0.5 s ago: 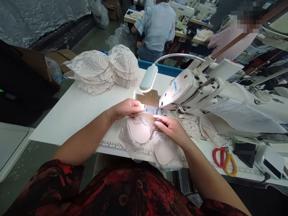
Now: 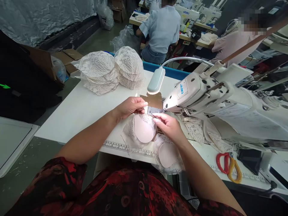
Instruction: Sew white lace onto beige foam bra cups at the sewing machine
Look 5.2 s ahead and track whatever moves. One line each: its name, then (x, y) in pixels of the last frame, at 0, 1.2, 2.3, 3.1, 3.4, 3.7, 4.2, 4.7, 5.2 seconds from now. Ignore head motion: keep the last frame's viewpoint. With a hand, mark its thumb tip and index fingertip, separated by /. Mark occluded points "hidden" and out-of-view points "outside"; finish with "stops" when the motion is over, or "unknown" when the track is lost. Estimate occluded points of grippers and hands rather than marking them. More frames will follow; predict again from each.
beige foam bra cup with white lace: (142, 129) (148, 123) (151, 118) (152, 116) (152, 114) (153, 114) (152, 111) (151, 111) (153, 110)
small black thread snips: (157, 118) (191, 132) stops
left hand: (148, 104)/(143, 108) (145, 135)/(148, 142) (154, 122)/(160, 118) (155, 121)/(160, 116) (156, 119)/(158, 117) (155, 120)/(158, 117) (160, 122)/(161, 121) (157, 123)/(162, 119) (156, 120)/(160, 119)
right hand: (154, 119)/(151, 114) (164, 129)/(157, 125) (167, 125)/(161, 123) (169, 125)/(162, 123) (169, 123)/(162, 120) (166, 126)/(160, 124) (165, 126)/(159, 125) (166, 124)/(160, 118) (164, 130)/(157, 127)

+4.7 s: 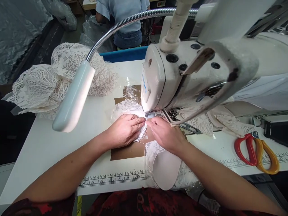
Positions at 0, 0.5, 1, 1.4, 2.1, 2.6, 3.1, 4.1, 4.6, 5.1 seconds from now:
left hand: (141, 132)/(147, 124) (139, 129)/(145, 124) (140, 132)/(136, 133) (141, 134)/(141, 133) (144, 129)/(145, 123) (142, 128)/(143, 124) (138, 128)/(141, 126) (143, 128)/(146, 122) (144, 127)/(147, 121) (143, 125)/(144, 118)
right hand: (154, 127)/(146, 121) (154, 137)/(145, 135) (153, 138)/(145, 136) (153, 138)/(146, 137) (151, 135)/(144, 134) (151, 136)/(145, 135) (151, 136)/(146, 135) (155, 131)/(148, 129) (159, 129)/(149, 127) (157, 125)/(147, 119)

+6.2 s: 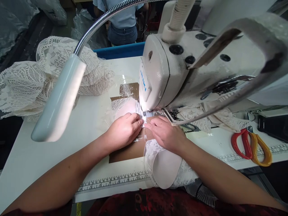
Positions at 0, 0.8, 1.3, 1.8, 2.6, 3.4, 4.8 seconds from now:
beige foam bra cup with white lace: (126, 111) (127, 111) (126, 109) (125, 108) (124, 107) (126, 108) (125, 152)
small black thread snips: (189, 127) (189, 127) (189, 127) (189, 127) (189, 127) (189, 127) (164, 122)
left hand: (142, 127)/(143, 122) (141, 132)/(144, 127) (140, 129)/(145, 122) (140, 127)/(144, 120) (140, 127)/(144, 118) (141, 127)/(144, 117) (130, 136)/(132, 132)
right hand: (154, 128)/(145, 125) (154, 127)/(144, 123) (154, 126)/(144, 119) (154, 125)/(144, 119) (156, 126)/(145, 119) (154, 127)/(146, 124) (164, 125)/(163, 127)

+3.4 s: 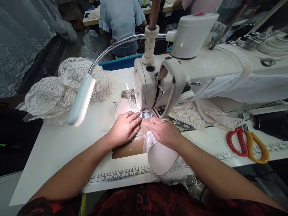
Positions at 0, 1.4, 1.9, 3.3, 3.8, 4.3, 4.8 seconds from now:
beige foam bra cup with white lace: (126, 111) (126, 147) (131, 156) (132, 157) (135, 158) (133, 138) (132, 134)
beige foam bra cup with white lace: (162, 157) (162, 157) (161, 160) (163, 159) (164, 160) (168, 162) (168, 162)
small black thread snips: (183, 125) (159, 121) (148, 133) (148, 135) (151, 137) (153, 133) (151, 131)
left hand: (140, 127)/(142, 119) (130, 133)/(132, 131) (133, 141)/(139, 128) (142, 140)/(143, 139) (143, 140)/(144, 141) (131, 126)/(133, 123) (133, 120)/(133, 118)
right hand: (152, 127)/(145, 124) (159, 124)/(159, 127) (142, 135)/(148, 139) (148, 137)/(144, 135) (144, 139)/(147, 136) (148, 135)/(155, 138) (151, 132)/(145, 128)

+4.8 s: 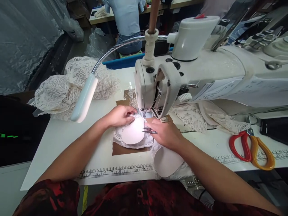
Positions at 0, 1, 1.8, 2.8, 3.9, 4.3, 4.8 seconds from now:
beige foam bra cup with white lace: (133, 132) (135, 130) (134, 125) (130, 121) (130, 118) (130, 117) (130, 116)
left hand: (134, 119)/(134, 117) (133, 134)/(142, 122) (140, 129)/(141, 120) (139, 127)/(143, 118) (138, 126)/(142, 119) (138, 129)/(145, 125) (140, 128)/(144, 124)
right hand: (151, 131)/(146, 127) (152, 129)/(147, 128) (152, 130)/(146, 126) (152, 130)/(144, 124) (153, 129)/(144, 121) (154, 133)/(146, 129) (153, 128)/(146, 123)

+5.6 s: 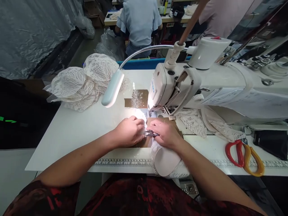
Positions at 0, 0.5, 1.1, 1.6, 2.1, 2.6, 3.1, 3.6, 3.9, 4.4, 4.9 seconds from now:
beige foam bra cup with white lace: (136, 124) (130, 142) (127, 146) (126, 144) (127, 144) (127, 146) (127, 147) (129, 150) (128, 149) (124, 154) (37, 88)
beige foam bra cup with white lace: (167, 160) (167, 160) (167, 160) (167, 160) (167, 160) (167, 160) (167, 160) (167, 160) (167, 160) (164, 161) (78, 77)
small black thread snips: (152, 134) (156, 132) (145, 124) (142, 127) (145, 128) (141, 128) (142, 129) (141, 130) (146, 126) (179, 149) (92, 92)
left hand: (144, 136)/(145, 130) (133, 129)/(130, 130) (136, 131)/(134, 132) (135, 129)/(137, 128) (136, 128)/(137, 128) (138, 131)/(137, 132) (135, 131)/(136, 132) (137, 133)/(126, 136) (136, 132)/(134, 135) (125, 147)/(122, 147) (22, 72)/(24, 65)
right hand: (154, 133)/(148, 132) (151, 133)/(146, 132) (139, 126)/(139, 128) (140, 130)/(138, 127) (140, 131)/(138, 127) (138, 129)/(137, 129) (140, 132)/(138, 129) (138, 132)/(139, 132) (144, 129)/(144, 126) (168, 151)/(169, 151) (87, 93)/(78, 78)

